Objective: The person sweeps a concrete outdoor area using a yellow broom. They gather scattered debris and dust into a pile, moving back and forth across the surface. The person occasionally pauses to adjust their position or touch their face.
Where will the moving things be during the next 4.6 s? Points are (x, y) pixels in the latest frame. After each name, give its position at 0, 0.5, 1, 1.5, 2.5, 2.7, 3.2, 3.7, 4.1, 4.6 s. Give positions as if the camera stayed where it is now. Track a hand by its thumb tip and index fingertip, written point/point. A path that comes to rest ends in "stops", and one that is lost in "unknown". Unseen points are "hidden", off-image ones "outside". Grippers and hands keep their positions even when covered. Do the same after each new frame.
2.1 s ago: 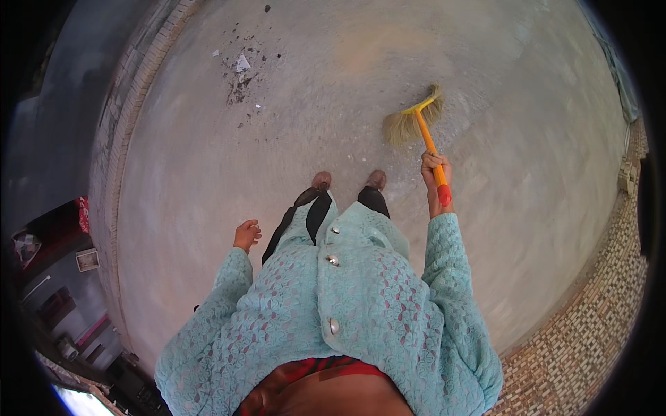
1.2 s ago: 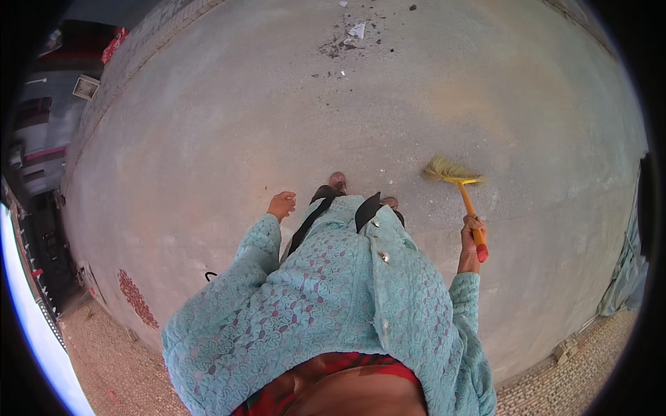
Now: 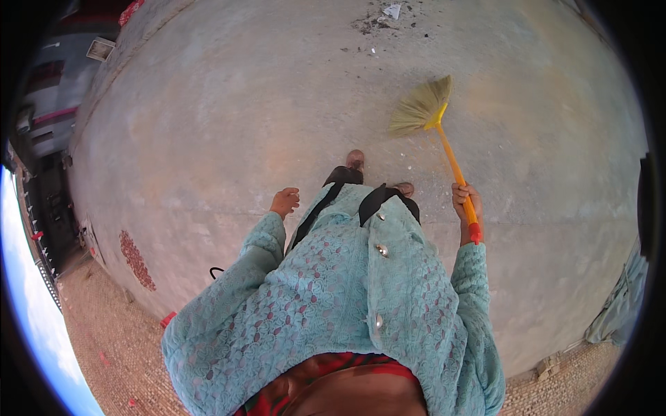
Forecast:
yellow broom with orange handle: (447, 149) (441, 186) (463, 179) (445, 119) (495, 114) (524, 108) (391, 23) (273, 69) (436, 43) (477, 17)
left hand: (297, 197)/(298, 192) (306, 187)/(308, 182) (299, 190)/(300, 184) (315, 202)/(316, 198) (309, 204)/(310, 200) (301, 201)/(301, 197) (301, 196)/(303, 193) (276, 184)/(278, 181) (281, 154)/(284, 153) (290, 140)/(291, 139)
right hand: (462, 187)/(458, 179) (450, 265)/(455, 236) (464, 225)/(470, 209) (459, 205)/(466, 171) (521, 142)/(518, 142) (528, 124)/(527, 122) (438, 68)/(427, 53) (305, 72)/(301, 74) (477, 61)/(470, 61) (503, 49)/(501, 49)

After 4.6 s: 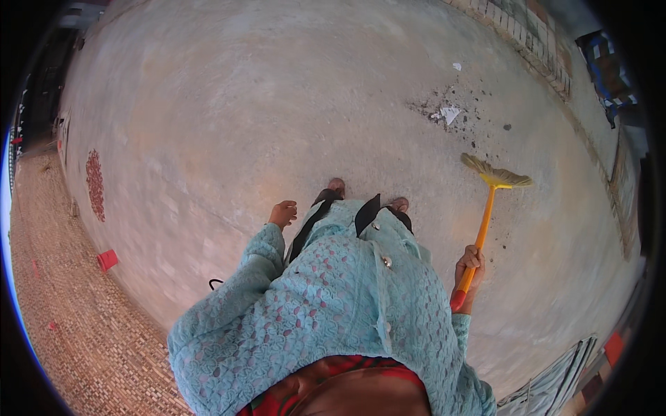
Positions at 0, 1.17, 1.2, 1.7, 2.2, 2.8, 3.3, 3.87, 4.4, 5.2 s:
yellow broom with orange handle: (486, 216) (501, 212) (502, 216) (430, 199) (460, 202) (350, 154) (459, 210) (372, 149) (390, 166) (351, 139)
pile of dirt and paper debris: (448, 115) (507, 176) (513, 188) stops
left hand: (295, 209)/(296, 205) (292, 211)/(293, 208) (292, 211)/(294, 207) (292, 201)/(294, 197) (292, 221)/(293, 216) (275, 230)/(276, 227) (296, 213)/(297, 210) (286, 224)/(287, 221) (294, 218)/(294, 213) (291, 223)/(291, 219)
right hand: (482, 251)/(480, 250) (496, 232)/(490, 232) (497, 236)/(491, 236) (441, 236)/(438, 234) (457, 244)/(457, 232) (370, 179)/(365, 178) (462, 248)/(462, 246) (408, 199)/(399, 187) (417, 193)/(412, 194) (384, 145)/(378, 146)

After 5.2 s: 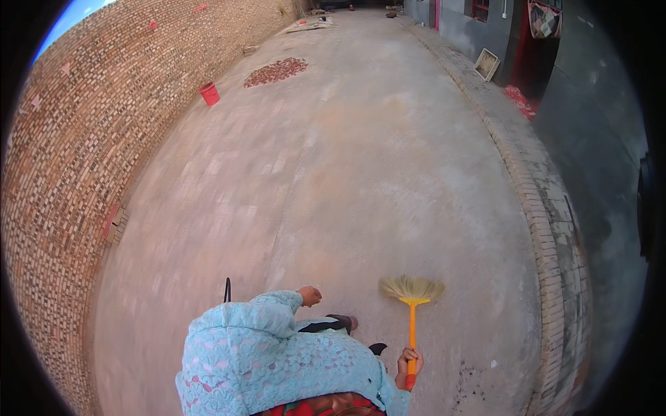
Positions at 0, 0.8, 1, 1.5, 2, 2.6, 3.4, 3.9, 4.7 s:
yellow broom with orange handle: (412, 324) outside outside (456, 400) (469, 348) (459, 384) (459, 415) (458, 409) (439, 401)
left hand: (319, 301)/(320, 299) (324, 313)/(322, 316) (326, 316)/(328, 317) (332, 318)/(332, 317) (387, 312)/(387, 311) (393, 310)/(392, 308) (412, 316)/(411, 314) (416, 313)/(415, 311) (427, 321)/(426, 319)
right hand: (417, 350)/(415, 346) outside outside outside (451, 379)/(456, 370) (450, 410)/(448, 399) outside outside outside

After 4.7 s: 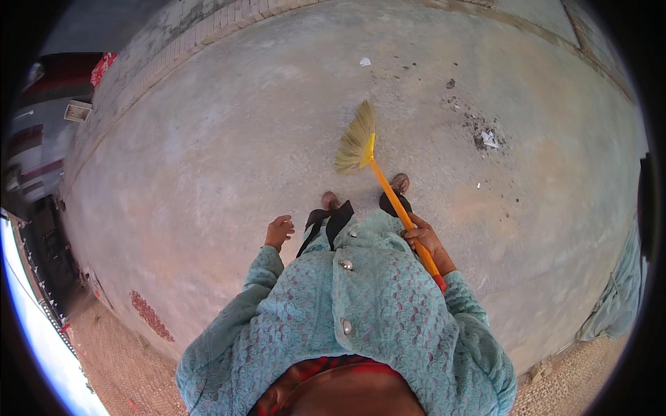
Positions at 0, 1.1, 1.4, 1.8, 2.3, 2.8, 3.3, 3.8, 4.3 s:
yellow broom with orange handle: (388, 190) (371, 93) (317, 102) (426, 90) (421, 54) (350, 44) (457, 60) (393, 106) (504, 86)
left hand: (290, 223)/(291, 218) (287, 201)/(290, 198) (272, 187)/(274, 184) (280, 188)/(282, 187) (283, 168)/(285, 165) (271, 180)/(272, 180) (282, 161)/(283, 160) (279, 148)/(280, 148) (297, 132)/(297, 131)
right hand: (408, 236)/(410, 212) (409, 140)/(403, 115) (347, 124)/(345, 114) (447, 115)/(445, 109) (450, 106)/(447, 86) (365, 60)/(365, 56) (466, 94)/(468, 82) (416, 139)/(416, 130) (505, 109)/(508, 102)

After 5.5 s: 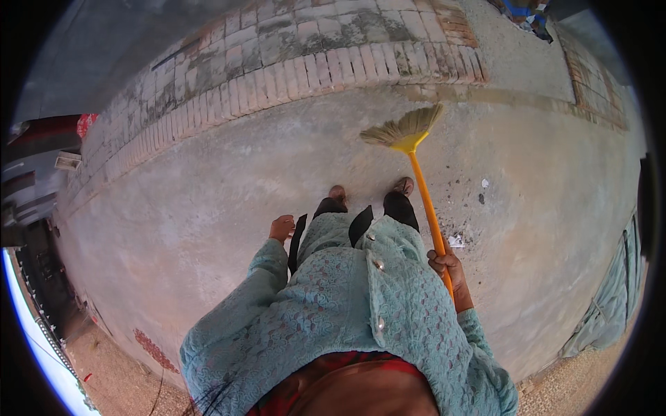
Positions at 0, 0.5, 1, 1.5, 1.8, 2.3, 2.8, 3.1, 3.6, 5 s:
yellow broom with orange handle: (424, 190) (414, 153) (520, 135) (517, 63) (467, 26) (539, 102) (510, 118) (516, 140) (565, 150) (568, 154)
left hand: (292, 223)/(293, 217) (305, 217)/(305, 213) (325, 192)/(324, 190) (379, 114)/(379, 113) (372, 93)/(370, 94) (386, 74)/(384, 76) (409, 67)/(407, 68) (411, 65)/(409, 64) (426, 63)/(423, 63) (501, 48)/(497, 49)
right hand: (438, 259)/(438, 232) (432, 171)/(427, 167) (525, 154)/(523, 148) (533, 107)/(528, 93) (482, 50)/(476, 43) (543, 124)/(539, 118) (520, 153)/(512, 148) (520, 164)/(514, 164) (564, 169)/(560, 165) (568, 164)/(562, 166)

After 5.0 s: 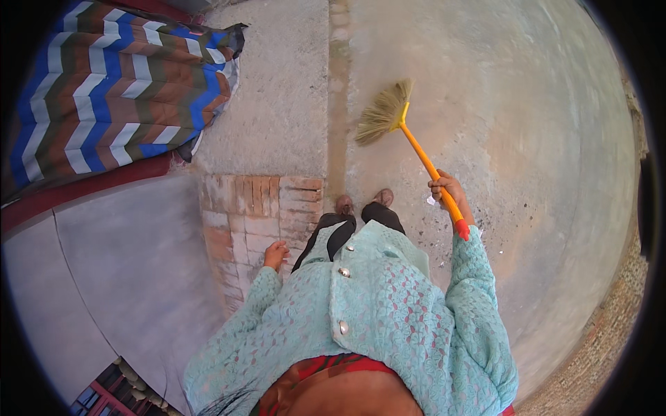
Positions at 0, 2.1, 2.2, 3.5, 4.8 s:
yellow broom with orange handle: (421, 155) (480, 209) (478, 220) (468, 229) (518, 169)
left hand: (285, 247)/(286, 242) (322, 129)/(325, 127) (324, 130)/(327, 127) (321, 133)/(324, 132) (327, 135)/(327, 133)
right hand: (436, 182)/(435, 169) (436, 254)/(445, 246) (432, 264)/(442, 256) (438, 260)/(442, 260) (476, 197)/(478, 192)

